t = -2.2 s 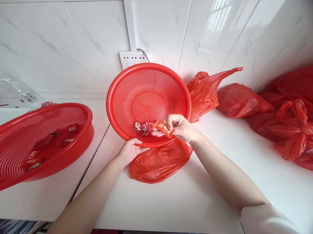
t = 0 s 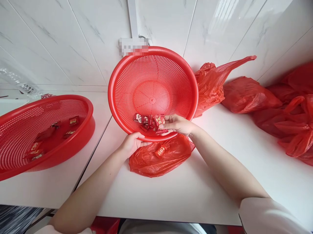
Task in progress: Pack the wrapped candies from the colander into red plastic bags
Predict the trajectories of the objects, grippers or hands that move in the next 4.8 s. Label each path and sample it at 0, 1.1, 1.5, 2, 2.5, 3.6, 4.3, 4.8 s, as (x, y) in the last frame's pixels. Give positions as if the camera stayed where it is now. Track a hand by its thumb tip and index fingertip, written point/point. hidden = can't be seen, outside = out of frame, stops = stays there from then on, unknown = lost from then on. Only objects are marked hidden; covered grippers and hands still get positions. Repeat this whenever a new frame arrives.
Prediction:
red rectangular candy with gold lettering: (159, 122) (151, 160) stops
dark brown wrapped candy: hidden (156, 134) (162, 124) (178, 158) (181, 158) (176, 158) stops
red and white wrapped candy: hidden hidden hidden (155, 123) (155, 123) (155, 123) (161, 120) (160, 118)
right hand: (161, 128)/(154, 124) (155, 145)/(150, 135) (159, 127)/(151, 125) (168, 136)/(162, 133) (173, 156)/(178, 150) (165, 128)/(161, 129) (159, 127)/(156, 124) (160, 120)/(157, 119)

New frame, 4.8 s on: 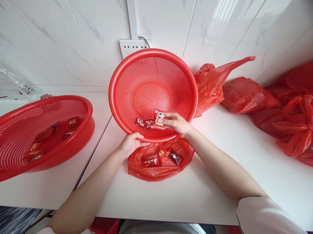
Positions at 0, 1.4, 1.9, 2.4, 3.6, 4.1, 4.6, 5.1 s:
red plastic colander: (153, 96) (156, 81) (148, 85) (140, 84) (143, 83) (138, 83) (136, 87) (139, 84)
red and white wrapped candy: (159, 118) (159, 147) (159, 147) (159, 147) (159, 147) hidden hidden hidden
red candy with white patch: hidden (151, 121) (158, 121) (171, 137) (175, 149) stops
dark red candy with white lettering: (140, 122) (140, 122) (140, 122) (140, 122) (157, 131) (162, 143) (164, 148) (163, 148)
left hand: (144, 136)/(151, 130) (148, 139)/(155, 134) (144, 135)/(151, 130) (140, 132)/(147, 130) (141, 133)/(149, 133) (140, 131)/(147, 128) (138, 130)/(143, 128) (139, 131)/(145, 131)
right hand: (160, 121)/(157, 119) (159, 125)/(153, 120) (159, 125)/(154, 123) (176, 141)/(170, 138) (159, 126)/(153, 125) (163, 135)/(157, 138) (165, 141)/(159, 146) (164, 141)/(159, 145)

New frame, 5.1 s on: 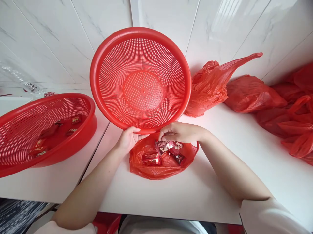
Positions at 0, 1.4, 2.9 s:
red plastic colander: (141, 81) (136, 66) (135, 68)

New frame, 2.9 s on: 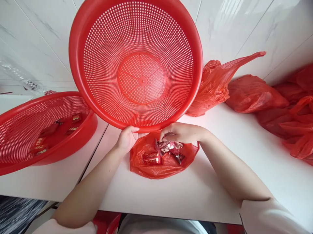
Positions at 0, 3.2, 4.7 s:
red plastic colander: (137, 66) (20, 131) (20, 131)
red plastic bag: (161, 157) (161, 157) (169, 123)
dark red candy with white lettering: (165, 147) (160, 161) hidden
left hand: (139, 128)/(145, 125) (117, 138)/(104, 150) (145, 76)/(154, 59)
right hand: (166, 140)/(161, 144) (110, 136)/(105, 127) (231, 63)/(239, 45)

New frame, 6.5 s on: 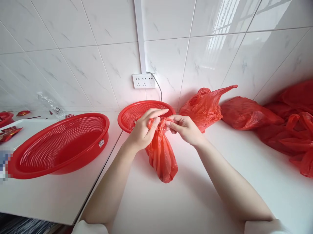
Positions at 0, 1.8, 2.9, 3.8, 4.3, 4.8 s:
red plastic bag: (162, 153) (283, 151) stops
red plastic bag: (208, 103) (208, 103) (208, 103) (223, 115) (226, 115) (204, 101)
red bag stuffed with plastic bags: (198, 117) (198, 117) (196, 117) (199, 122) (197, 123) (199, 125)
left hand: (159, 117)/(168, 111) (155, 128)/(155, 123) (194, 135)/(198, 120) (190, 134)/(190, 132) (187, 122)/(185, 123) (187, 120)/(186, 111)
right hand: (169, 122)/(167, 127) (242, 114)/(239, 116) (200, 121)/(196, 123) (190, 119)/(189, 115) (202, 107)/(200, 108) (219, 100)/(210, 103)

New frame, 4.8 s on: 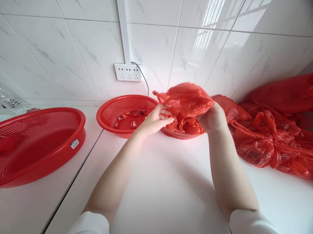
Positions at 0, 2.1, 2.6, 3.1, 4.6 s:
red plastic bag: (188, 99) (120, 183) (127, 192) (140, 171) (142, 170)
red bag stuffed with plastic bags: (183, 125) (184, 127) (184, 127) (189, 119) (193, 115)
right hand: (202, 99)/(193, 102) (137, 153)/(136, 155) (171, 137)/(166, 129) (177, 140)/(180, 142) (153, 143)/(150, 133)

